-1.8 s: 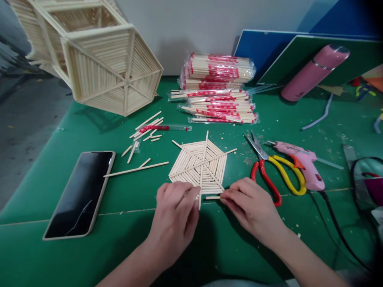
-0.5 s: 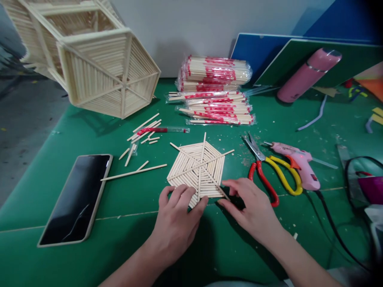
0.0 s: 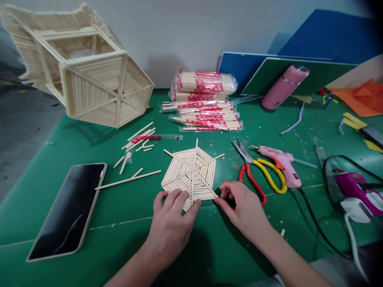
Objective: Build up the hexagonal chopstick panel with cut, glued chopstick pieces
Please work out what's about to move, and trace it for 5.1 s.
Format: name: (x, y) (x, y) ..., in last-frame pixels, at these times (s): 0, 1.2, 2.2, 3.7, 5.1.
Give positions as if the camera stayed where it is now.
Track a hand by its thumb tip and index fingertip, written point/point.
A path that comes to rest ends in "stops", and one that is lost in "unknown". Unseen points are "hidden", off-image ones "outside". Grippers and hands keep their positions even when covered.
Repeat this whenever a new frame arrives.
left hand: (190, 211)/(200, 202) (190, 208)/(197, 198) (189, 210)/(198, 202) (199, 214)/(200, 201) (191, 210)/(197, 202)
right hand: (220, 198)/(220, 191) (228, 189)/(230, 193) (229, 189)/(228, 180) (218, 202)/(218, 185) (219, 201)/(215, 186)

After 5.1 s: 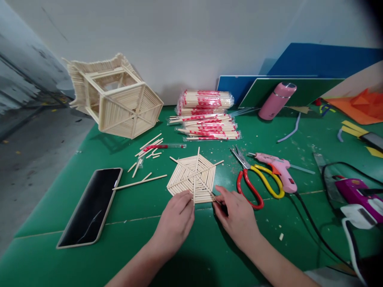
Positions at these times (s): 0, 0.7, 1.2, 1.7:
left hand: (192, 208)/(198, 203) (191, 209)/(197, 201) (196, 189)/(200, 181) (207, 202)/(210, 201)

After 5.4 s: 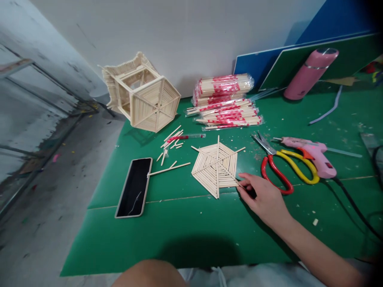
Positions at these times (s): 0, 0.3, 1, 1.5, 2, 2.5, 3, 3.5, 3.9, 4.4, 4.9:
pink hot glue gun: (311, 150) (311, 150) (311, 150) (311, 150) (311, 150) (311, 150) (311, 150) (311, 146) (317, 142) stops
right hand: (241, 186)/(238, 177) (241, 186)/(237, 176) (241, 185)/(237, 174) (241, 185)/(236, 174) (241, 185)/(236, 175) (291, 185)/(291, 173) (315, 179)/(318, 166) (316, 162)/(323, 151) (309, 160)/(317, 147) (252, 181)/(249, 166) (238, 184)/(230, 173)

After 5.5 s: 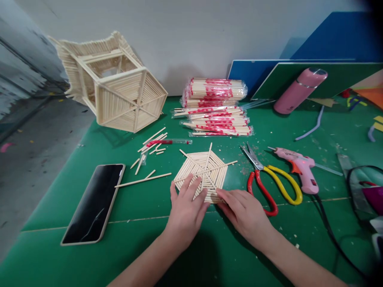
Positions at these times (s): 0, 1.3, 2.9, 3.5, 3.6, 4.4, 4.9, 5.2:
long wooden chopstick: (143, 180) (143, 180) (143, 180) (143, 180) (143, 180) (162, 204) (198, 225) (195, 223)
flat hexagonal chopstick panel: (205, 172) (206, 177) (203, 183) stops
left hand: (204, 201)/(208, 193) (181, 183)/(184, 173) (213, 223)/(220, 218) (206, 216)/(212, 210) (191, 200)/(193, 200) (182, 209)/(190, 200) (194, 233)/(201, 226) (193, 229)/(197, 223)
right hand: (223, 204)/(215, 192) (227, 208)/(225, 191) unknown

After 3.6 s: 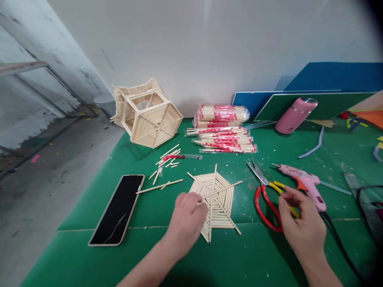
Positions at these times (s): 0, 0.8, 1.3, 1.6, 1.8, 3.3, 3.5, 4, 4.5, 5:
long wooden chopstick: (160, 186) (179, 211) (209, 234) (206, 232) (208, 229) stops
left hand: (203, 208)/(204, 209) (197, 213)/(203, 206) (207, 239)/(213, 235) (205, 236)/(208, 232) (207, 235)/(212, 230) (202, 235)/(208, 233) (202, 235)/(208, 232) (207, 232)/(210, 233) stops
right hand: (281, 199)/(285, 188) (268, 209)/(265, 199) (239, 239)/(230, 227) (253, 232)/(245, 220) (252, 233)/(245, 221) (241, 233)/(238, 226) stops

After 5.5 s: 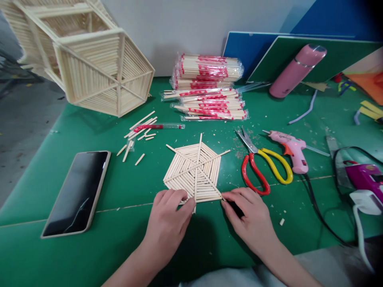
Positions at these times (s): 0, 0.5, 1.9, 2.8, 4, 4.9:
long wooden chopstick: (190, 201) (190, 201) (191, 201) (192, 201) (189, 178) (200, 162)
red and yellow scissors: (260, 159) (260, 159) (260, 159) (260, 159) (284, 186) (247, 201)
left hand: (189, 205)/(195, 205) (188, 205)/(195, 207) (189, 206)/(195, 207) (191, 204)/(195, 205) (185, 187)/(189, 184) (200, 166)/(204, 168)
right hand: (226, 203)/(222, 197) (226, 202)/(221, 197) (226, 202)/(222, 199) (229, 203)/(224, 197) (288, 180)/(272, 171) (249, 221)/(247, 185)

